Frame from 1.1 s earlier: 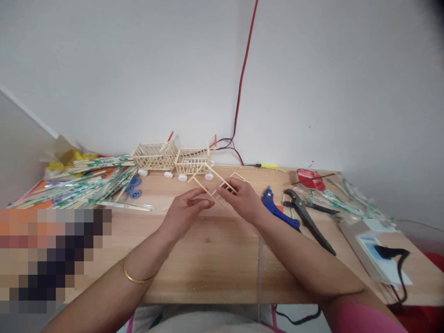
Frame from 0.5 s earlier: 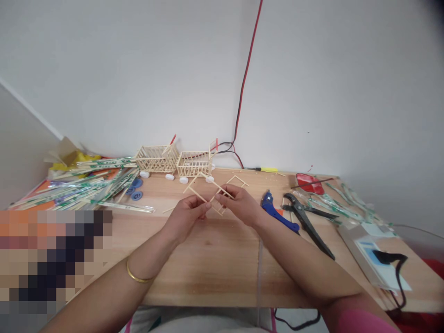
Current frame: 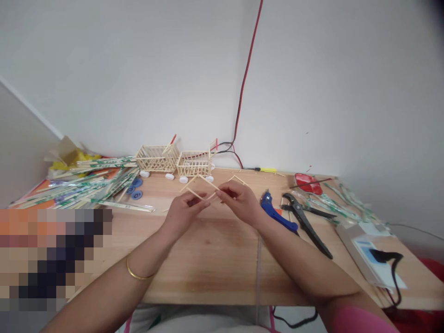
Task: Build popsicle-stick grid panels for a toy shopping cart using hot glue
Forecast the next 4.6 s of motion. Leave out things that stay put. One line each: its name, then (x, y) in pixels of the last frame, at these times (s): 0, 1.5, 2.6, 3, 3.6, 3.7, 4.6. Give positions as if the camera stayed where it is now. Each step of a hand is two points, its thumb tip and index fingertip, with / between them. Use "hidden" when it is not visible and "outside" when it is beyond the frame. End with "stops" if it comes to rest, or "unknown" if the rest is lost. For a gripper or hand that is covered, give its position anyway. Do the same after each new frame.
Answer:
ladder-like wooden stick grid panel: (206, 191) (207, 210) (216, 220) stops
short wooden stick: hidden (159, 199) (223, 209) (221, 207) (220, 208) (221, 209) (191, 189)
left hand: (211, 203)/(208, 197) (162, 190)/(161, 209) (227, 216)/(231, 214) (219, 206)/(217, 207) (220, 210)/(218, 210) (220, 207)/(219, 208) (197, 185)/(199, 186)
right hand: (219, 192)/(217, 194) (215, 211)/(211, 189) (226, 205)/(222, 212) (221, 214)/(227, 217) (225, 212)/(227, 215) (223, 216)/(227, 217) (299, 182)/(289, 201)

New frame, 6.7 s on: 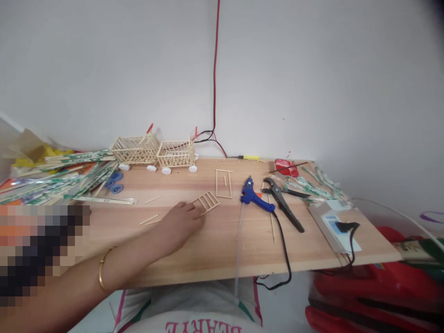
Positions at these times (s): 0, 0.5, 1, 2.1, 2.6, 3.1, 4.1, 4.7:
ladder-like wooden stick grid panel: (203, 204) (192, 199) (190, 195) (187, 194) (188, 191) (183, 180) (182, 175) (179, 175)
short wooden stick: hidden hidden hidden (191, 194) (188, 192) (185, 182) stops
left hand: (195, 227)/(203, 224) (171, 203)/(177, 200) (161, 203)/(157, 208) (185, 202)/(185, 205) (184, 196)/(182, 202) (184, 188)/(181, 196) (182, 189)/(178, 194) (181, 188)/(180, 191)

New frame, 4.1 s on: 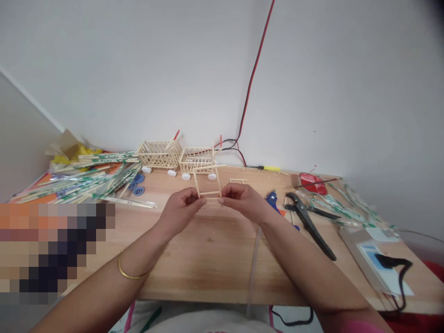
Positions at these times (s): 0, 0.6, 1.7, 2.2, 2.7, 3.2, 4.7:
left hand: (208, 200)/(202, 204) (207, 199)/(204, 201) (209, 203)/(207, 204) (206, 198)/(201, 202) (214, 206)/(205, 199) (217, 203)/(217, 200) (210, 199)/(209, 203)
right hand: (220, 201)/(223, 201) (221, 199)/(221, 201) (223, 203)/(222, 205) (220, 196)/(217, 196) (222, 196)/(219, 198) (216, 200)/(214, 203) (210, 199)/(209, 198)

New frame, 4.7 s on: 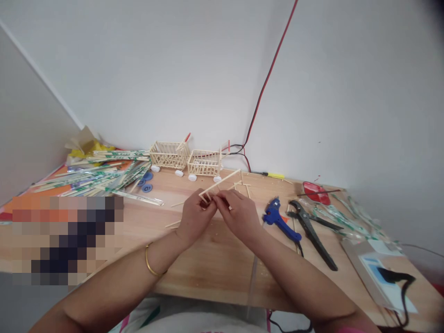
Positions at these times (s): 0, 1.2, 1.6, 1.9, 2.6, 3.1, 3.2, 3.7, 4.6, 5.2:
ladder-like wooden stick grid panel: (222, 187) (222, 187) (225, 186) (214, 185) (210, 199) (211, 199) (211, 199) (211, 199) (202, 188) (201, 192)
short wooden stick: hidden hidden hidden (213, 190) (214, 204) (215, 204) (215, 204) (213, 204) (207, 193) (205, 198)
left hand: (216, 200)/(215, 203) (217, 198)/(215, 204) (220, 202)/(218, 192) (219, 198)/(219, 196) (226, 211)/(226, 209) (224, 212)/(224, 209) (223, 212)/(223, 210) (221, 213)/(227, 210) (215, 199)/(214, 197) (217, 204)/(213, 204)
right hand: (217, 199)/(215, 198) (218, 197)/(218, 199) (225, 198)/(228, 202) (230, 198)/(227, 195) (229, 209)/(224, 210) (226, 209)/(224, 210) (225, 209)/(223, 211) (224, 206)/(224, 214) (309, 234)/(318, 224) (311, 237)/(311, 219)

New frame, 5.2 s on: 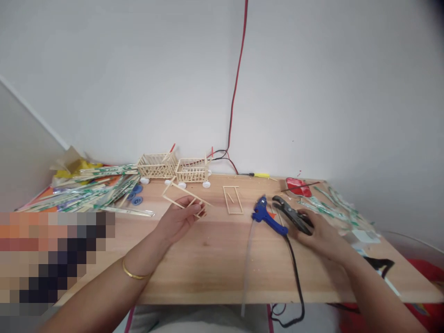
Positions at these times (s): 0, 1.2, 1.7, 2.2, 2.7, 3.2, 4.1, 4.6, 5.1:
ladder-like wooden stick grid panel: (187, 198) (187, 199) (176, 192) (167, 194) (186, 195) (192, 202) (188, 191) (180, 186) (154, 174)
black cutting pliers: (294, 216) (218, 190) (226, 207) (219, 207) (219, 184) (217, 188) (236, 189) (238, 219) (278, 204)
short wooden stick: (191, 203) (195, 205) (183, 197) (178, 197) (192, 199) (197, 207) (191, 192) (183, 189) (160, 176)
left hand: (202, 207)/(199, 207) (205, 211)/(204, 211) (195, 199)/(194, 199) (192, 196)/(189, 194) (200, 201)/(201, 205) (208, 208)/(208, 211) (195, 196)/(195, 197) (182, 189)/(186, 189) (154, 175)/(160, 175)
right hand: (295, 228)/(294, 211) (210, 208)/(209, 199) (229, 218)/(226, 206) (222, 220)/(222, 207) (212, 203)/(213, 193) (211, 209)/(210, 199) (227, 206)/(230, 198) (239, 238)/(241, 217) (272, 214)/(282, 202)

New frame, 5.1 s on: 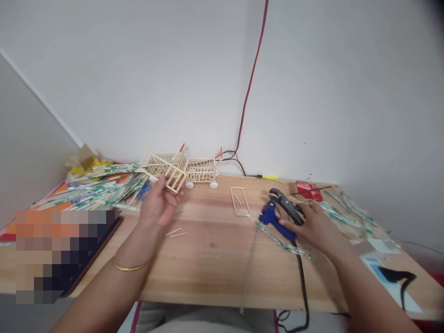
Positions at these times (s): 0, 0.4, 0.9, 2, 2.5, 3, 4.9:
ladder-like wooden stick grid panel: (165, 173) (196, 185) (206, 194) (206, 195) (205, 196) (213, 190) (205, 234)
black cutting pliers: (289, 208) (290, 219) (289, 216) stops
short wooden stick: (171, 176) (198, 189) (210, 198) (208, 200) (207, 200) (213, 195) hidden
left hand: (165, 174)/(171, 174) (195, 189)/(202, 189) (209, 198)/(214, 201) (211, 203)/(213, 202) (214, 207)/(214, 204) (221, 217)/(222, 210) (167, 175)/(163, 194)
right hand: (282, 218)/(292, 206) (280, 215)/(292, 201) (228, 202)/(223, 203) (219, 208)/(219, 209) (216, 206)/(217, 209) (221, 200)/(226, 205) unknown

